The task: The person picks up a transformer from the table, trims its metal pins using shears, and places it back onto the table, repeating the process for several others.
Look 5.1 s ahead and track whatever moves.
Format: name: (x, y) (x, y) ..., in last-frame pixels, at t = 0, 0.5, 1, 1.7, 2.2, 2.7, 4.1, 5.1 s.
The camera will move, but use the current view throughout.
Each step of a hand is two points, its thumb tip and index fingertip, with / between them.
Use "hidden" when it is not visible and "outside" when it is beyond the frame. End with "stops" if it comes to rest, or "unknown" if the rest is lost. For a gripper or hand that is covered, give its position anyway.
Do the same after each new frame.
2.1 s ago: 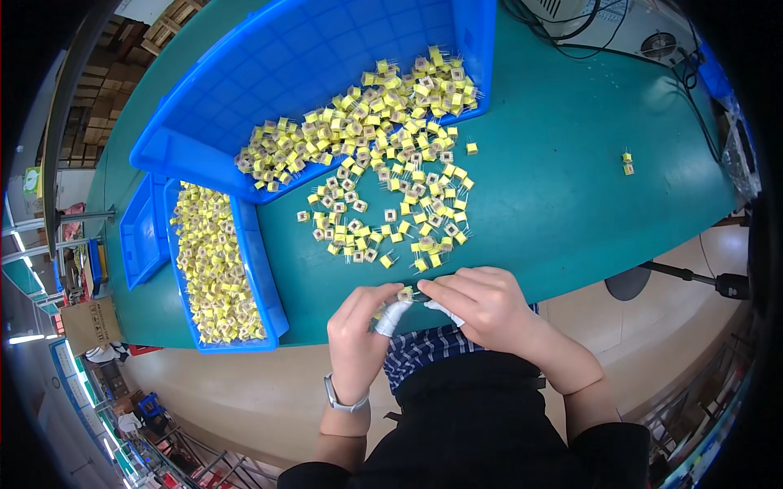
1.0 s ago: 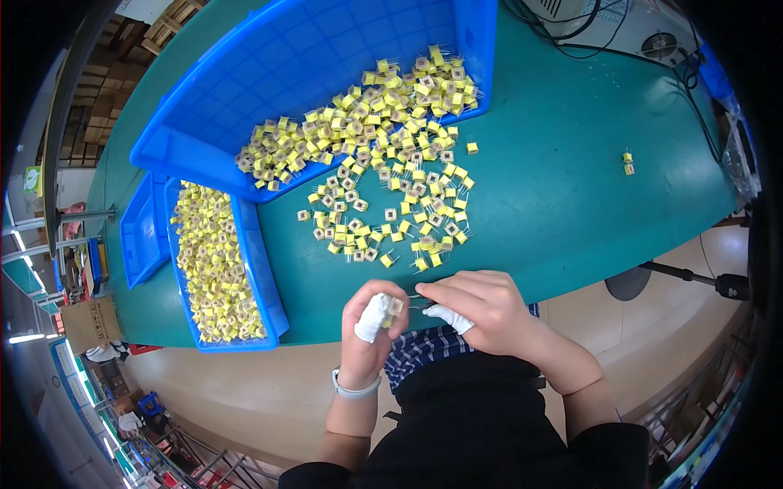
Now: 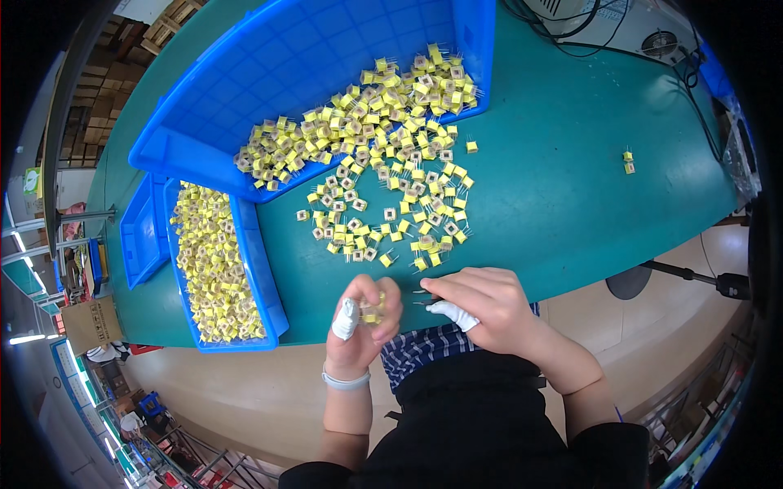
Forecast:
yellow-handled metal shears: (428, 297) (429, 295) (429, 295) (427, 296) (426, 297) (427, 298) (426, 297) (436, 270)
handful of small yellow transformers: (372, 312) (377, 288) (386, 291) (372, 303) (374, 307) (376, 308) (378, 309) (351, 305)
small yellow transformer: (385, 259) (385, 259) (399, 275) (397, 293) (399, 300) (403, 299) (402, 304) hidden
left hand: (348, 296)/(375, 289) (393, 274)/(384, 245) (401, 283)/(400, 263) (411, 303)/(390, 281) (421, 315)/(384, 291) (425, 314)/(388, 292) (390, 300)/(409, 294) (325, 291)/(353, 290)
right hand: (451, 306)/(428, 282) (449, 305)/(428, 279) (449, 306)/(428, 280) (451, 305)/(427, 280) (446, 307)/(425, 282) (437, 309)/(425, 285) (442, 305)/(425, 284) (436, 282)/(433, 258)

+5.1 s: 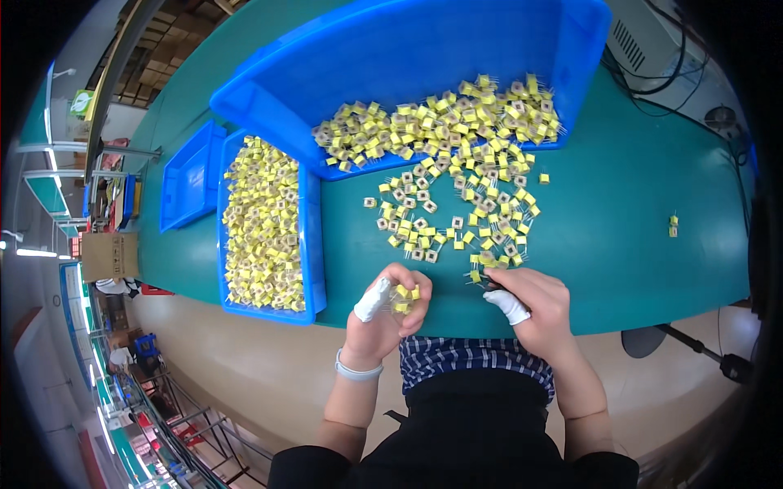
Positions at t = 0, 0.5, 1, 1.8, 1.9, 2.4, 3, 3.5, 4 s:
yellow-handled metal shears: (489, 285) (522, 264) (522, 261) (524, 269) (511, 279) (471, 292) stops
handful of small yellow transformers: (403, 300) (252, 248) hidden hidden hidden hidden hidden hidden hidden
small yellow transformer: hidden hidden hidden (421, 266) (437, 280) (445, 286) (449, 288) (452, 292) (438, 285)
left hand: (381, 280)/(407, 286) (223, 249)/(240, 224) (353, 269)/(348, 234) (424, 275)/(410, 258) (445, 288)/(435, 268) (458, 300)/(436, 272) (460, 302)/(439, 281) (462, 305)/(440, 284) (428, 285)/(443, 270)
right hand: (487, 296)/(489, 273) (516, 268)/(507, 248) (519, 266)/(511, 246) (514, 279)/(511, 252) (500, 292)/(505, 262) (493, 306)/(477, 278) (486, 303)/(473, 279) (491, 304)/(474, 280) (483, 303)/(476, 276)

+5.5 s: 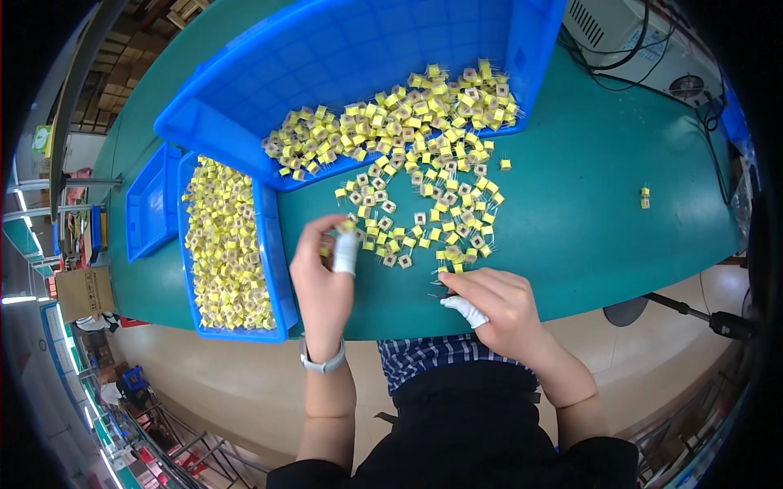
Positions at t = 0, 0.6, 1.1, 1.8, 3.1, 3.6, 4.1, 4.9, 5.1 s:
small yellow transformer: (347, 226) (417, 289) (422, 290) (424, 293) (419, 298) (419, 304) (415, 302) hidden hidden
left hand: (352, 239)/(347, 223) (432, 303)/(423, 276) (433, 304)/(425, 277) (433, 306)/(428, 281) (414, 298)/(423, 259) (409, 299)/(431, 267) (396, 293)/(425, 274) (360, 251)/(347, 237) (366, 254)/(357, 237)
right hand: (463, 303)/(446, 277) (453, 302)/(443, 276) (455, 304)/(444, 278) (456, 303)/(444, 280) (450, 307)/(445, 281) (455, 312)/(440, 285) (446, 313)/(438, 288) unknown

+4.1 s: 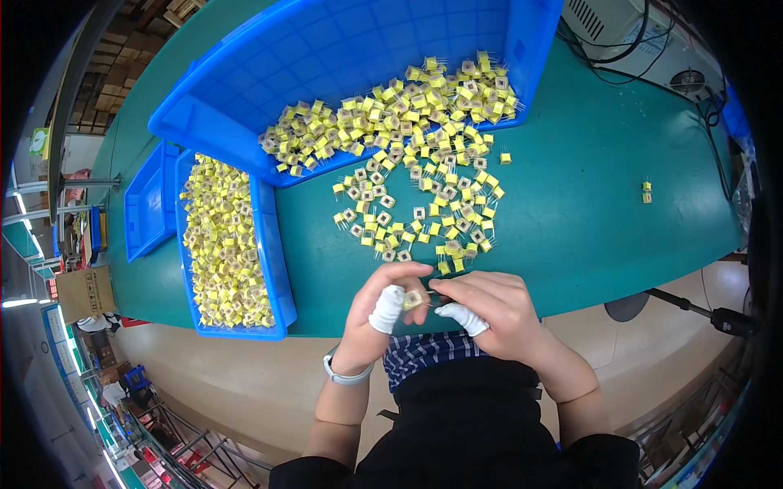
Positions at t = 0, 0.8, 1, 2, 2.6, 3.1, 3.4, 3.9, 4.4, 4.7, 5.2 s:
small yellow transformer: (356, 230) (356, 230) (364, 232) (360, 249) (412, 293) (421, 294) (422, 293) (426, 298) (410, 307) stops
left hand: (393, 290)/(423, 269) (357, 247)/(344, 233) (363, 249)/(353, 233) (361, 257)/(357, 247) (415, 300)/(406, 279) (421, 301)/(414, 280) (422, 303)/(416, 282) (422, 301)/(417, 282) (384, 291)/(413, 308) (385, 285)/(414, 313) (390, 284)/(416, 313)

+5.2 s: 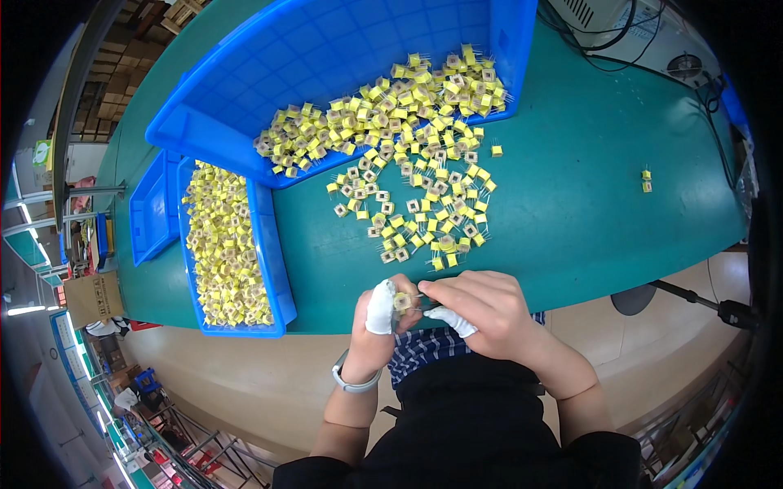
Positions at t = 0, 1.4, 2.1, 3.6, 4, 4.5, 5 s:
yellow-handled metal shears: (428, 302) (430, 297) (435, 287) stops
small yellow transformer: (373, 231) (373, 231) (384, 255) (412, 277) (416, 280) (405, 282) (400, 287)
left hand: (382, 280)/(411, 308) (363, 247)/(362, 225) (382, 266)/(376, 248) (412, 291)/(408, 267) (419, 294)/(413, 270) (396, 287)/(403, 270) (390, 286)/(397, 279)
right hand: (439, 310)/(426, 285) (441, 307)/(429, 279) (445, 298)/(435, 270) (458, 294)/(440, 266) (453, 292)/(439, 268) (442, 299)/(439, 271) (442, 299)/(442, 271)

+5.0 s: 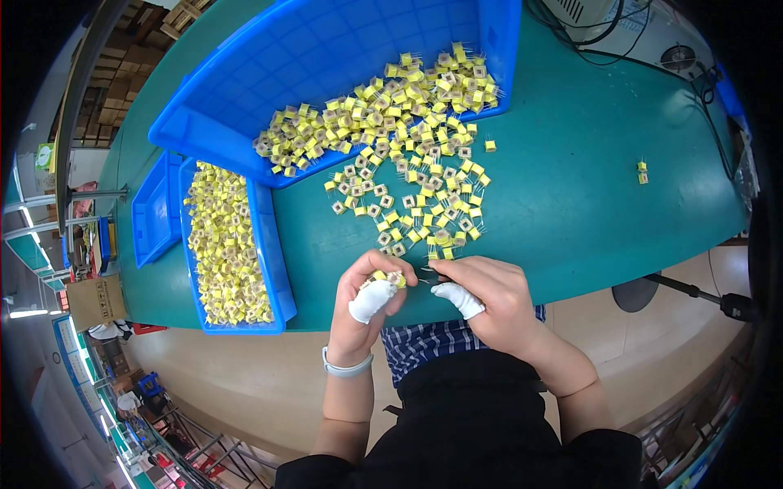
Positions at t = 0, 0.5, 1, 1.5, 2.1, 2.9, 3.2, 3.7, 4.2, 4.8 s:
yellow-handled metal shears: (433, 278) (429, 284) (423, 300) (423, 300) (428, 288) (438, 272) (435, 271) (416, 282) (416, 287) (413, 279)
small yellow transformer: (396, 280) (396, 282) (402, 299) (402, 300) (370, 293) hidden hidden hidden hidden hidden
small yellow transformer: (338, 207) (338, 207) (338, 207) (338, 207) (338, 207) (338, 207) (373, 240) (392, 274) (394, 288) (392, 280)
left hand: (387, 280)/(394, 273) (378, 270)/(398, 268) (392, 275)/(409, 281) (393, 276)/(409, 283) (361, 264)/(376, 276) (342, 216)/(329, 206) (376, 250)/(368, 235) (406, 278)/(385, 262) (415, 292)/(381, 279) (412, 293)/(383, 273)
right hand: (439, 292)/(438, 264) (437, 296)/(432, 268) (437, 306)/(420, 281) (440, 306)/(421, 285) (440, 295)/(427, 270) (440, 286)/(432, 257) (435, 290)/(426, 253) (421, 295)/(405, 265) (425, 298)/(413, 268) (434, 286)/(413, 260)

